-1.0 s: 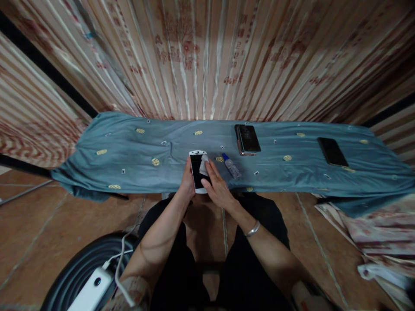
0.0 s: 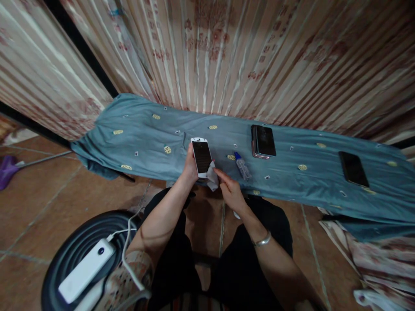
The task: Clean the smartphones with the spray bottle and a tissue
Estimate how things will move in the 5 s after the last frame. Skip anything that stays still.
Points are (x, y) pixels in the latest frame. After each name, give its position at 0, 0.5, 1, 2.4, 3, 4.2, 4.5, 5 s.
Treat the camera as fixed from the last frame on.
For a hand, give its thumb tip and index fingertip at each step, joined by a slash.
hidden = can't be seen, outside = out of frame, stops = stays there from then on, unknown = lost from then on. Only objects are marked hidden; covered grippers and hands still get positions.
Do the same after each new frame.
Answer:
white smartphone: (202, 158) (204, 159) (204, 160) (215, 172) (213, 171) (202, 159) (200, 157) (198, 156)
small white tissue: (212, 176) (213, 173) (204, 176) (218, 158) (220, 159) (212, 177) (210, 178) (208, 172)
left hand: (190, 144)/(206, 144) (192, 146)/(211, 147) (193, 149)/(211, 149) (209, 157)/(221, 156) (207, 154)/(222, 154) (190, 144)/(207, 144) (187, 143)/(204, 142) (185, 143)/(201, 142)
right hand: (221, 184)/(211, 168) (219, 178)/(213, 172) (209, 180)/(201, 175) (222, 161)/(217, 150) (223, 160)/(219, 151) (213, 171)/(210, 179) (213, 174)/(208, 178) (215, 174)/(208, 166)

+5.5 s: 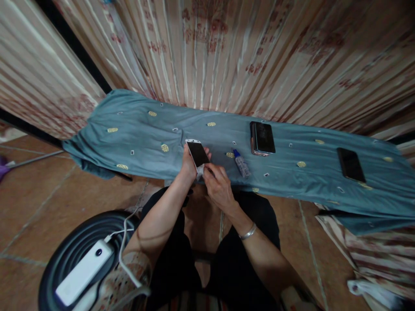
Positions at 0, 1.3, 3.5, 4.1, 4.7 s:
white smartphone: (198, 156) (209, 166) hidden (199, 152) (195, 146)
small white tissue: (200, 171) (207, 168) (215, 175) (211, 172) (205, 162)
left hand: (184, 144)/(200, 143) (201, 153)/(218, 156) unknown
right hand: (206, 176)/(198, 167) (212, 174)/(202, 162) (216, 171)/(211, 169) (212, 166)/(208, 166) (210, 161)/(206, 154)

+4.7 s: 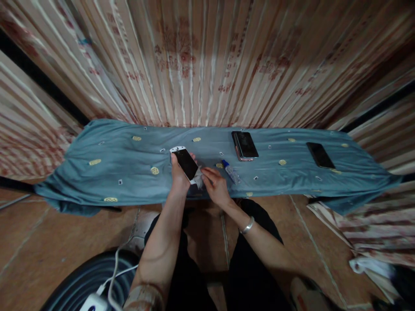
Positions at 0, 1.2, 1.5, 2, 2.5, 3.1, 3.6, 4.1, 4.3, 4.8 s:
white smartphone: (186, 164) (192, 168) (196, 171) (200, 180) (201, 183) (200, 181) (204, 184) (207, 186) (208, 184) (203, 179)
small white tissue: (198, 178) (192, 182) (194, 182) (198, 177) (199, 171) (199, 172) (205, 168) (204, 168) (207, 169) (208, 171)
left hand: (171, 153)/(187, 151) (176, 158)/(197, 154) (182, 161)/(203, 160) (192, 167)/(201, 163) stops
right hand: (204, 176)/(198, 170) (196, 188)/(187, 174) (198, 186)/(189, 171) (201, 180)/(192, 167) (204, 177)/(197, 164) (204, 177)/(196, 165) (210, 173)/(203, 161) (209, 170)/(201, 160) (211, 169)/(204, 160) (210, 174)/(204, 162)

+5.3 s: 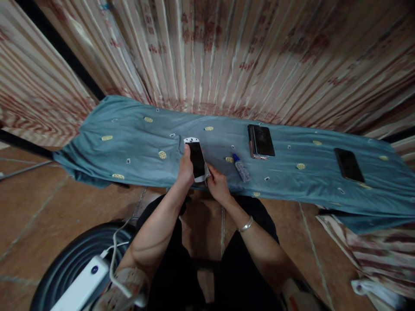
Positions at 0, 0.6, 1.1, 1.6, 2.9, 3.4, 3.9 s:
white smartphone: (202, 164) (193, 158) (194, 158) (201, 161) (213, 173) (204, 163) (205, 160)
small white tissue: (207, 172) (204, 172) (199, 175) (202, 174) (218, 159) (219, 168) (216, 172)
right hand: (208, 175)/(202, 162) (209, 176)/(202, 164) (203, 179)/(197, 167) (204, 174)/(200, 162) (221, 152)/(215, 149) (213, 164)/(216, 169) (214, 170)/(212, 171)

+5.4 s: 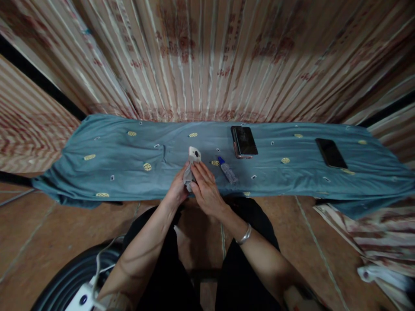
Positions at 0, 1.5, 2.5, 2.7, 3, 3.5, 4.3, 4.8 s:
white smartphone: (195, 165) (203, 179) (192, 169) (188, 168) (185, 166) (196, 171) (204, 179) (206, 181)
small white tissue: (188, 177) (207, 165) (193, 178) (190, 180) (191, 181) (200, 170) (207, 165) (206, 166)
left hand: (190, 163)/(197, 165) (205, 172)/(209, 173) (191, 164)/(196, 165) (188, 163)/(192, 164) (182, 159)/(191, 159) (194, 165)/(199, 164) (204, 172)/(208, 170) (207, 174)/(210, 170)
right hand: (192, 183)/(189, 165) (211, 167)/(205, 152) (199, 187)/(189, 173) (194, 190)/(186, 177) (196, 188)/(187, 177) (203, 180)/(197, 167) (210, 171)/(205, 157) (210, 171)/(202, 156)

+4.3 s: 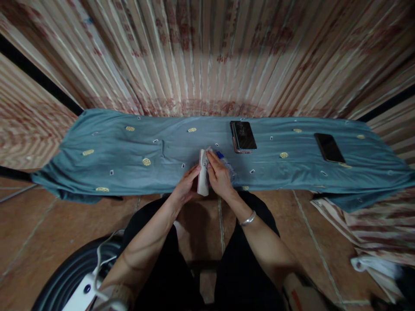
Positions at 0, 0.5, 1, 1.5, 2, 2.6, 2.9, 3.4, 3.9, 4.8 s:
white smartphone: (203, 173) (204, 175) (203, 173) (204, 172) (196, 166) (196, 168) (193, 165) (191, 164) (189, 162) (194, 164)
small white tissue: (206, 160) (204, 160) (209, 159) (208, 160) (202, 167) (203, 168) (203, 170) (204, 180) (205, 178) (202, 176)
left hand: (203, 166)/(206, 165) (206, 168)/(208, 164) (204, 167)/(206, 164) (203, 166)/(201, 162) (195, 159)/(198, 158) (194, 161)/(197, 158) (190, 159)/(191, 156) (189, 158)/(183, 152) (189, 157)/(180, 154) (197, 162)/(186, 154)
right hand: (209, 166)/(204, 152) (209, 165)/(201, 150) (210, 162)/(206, 150) (208, 160)/(203, 152) (202, 169)/(196, 162) (202, 170)/(196, 163) (204, 171)/(195, 166) (206, 175)/(197, 175) (207, 178)/(199, 178) (203, 172)/(195, 165)

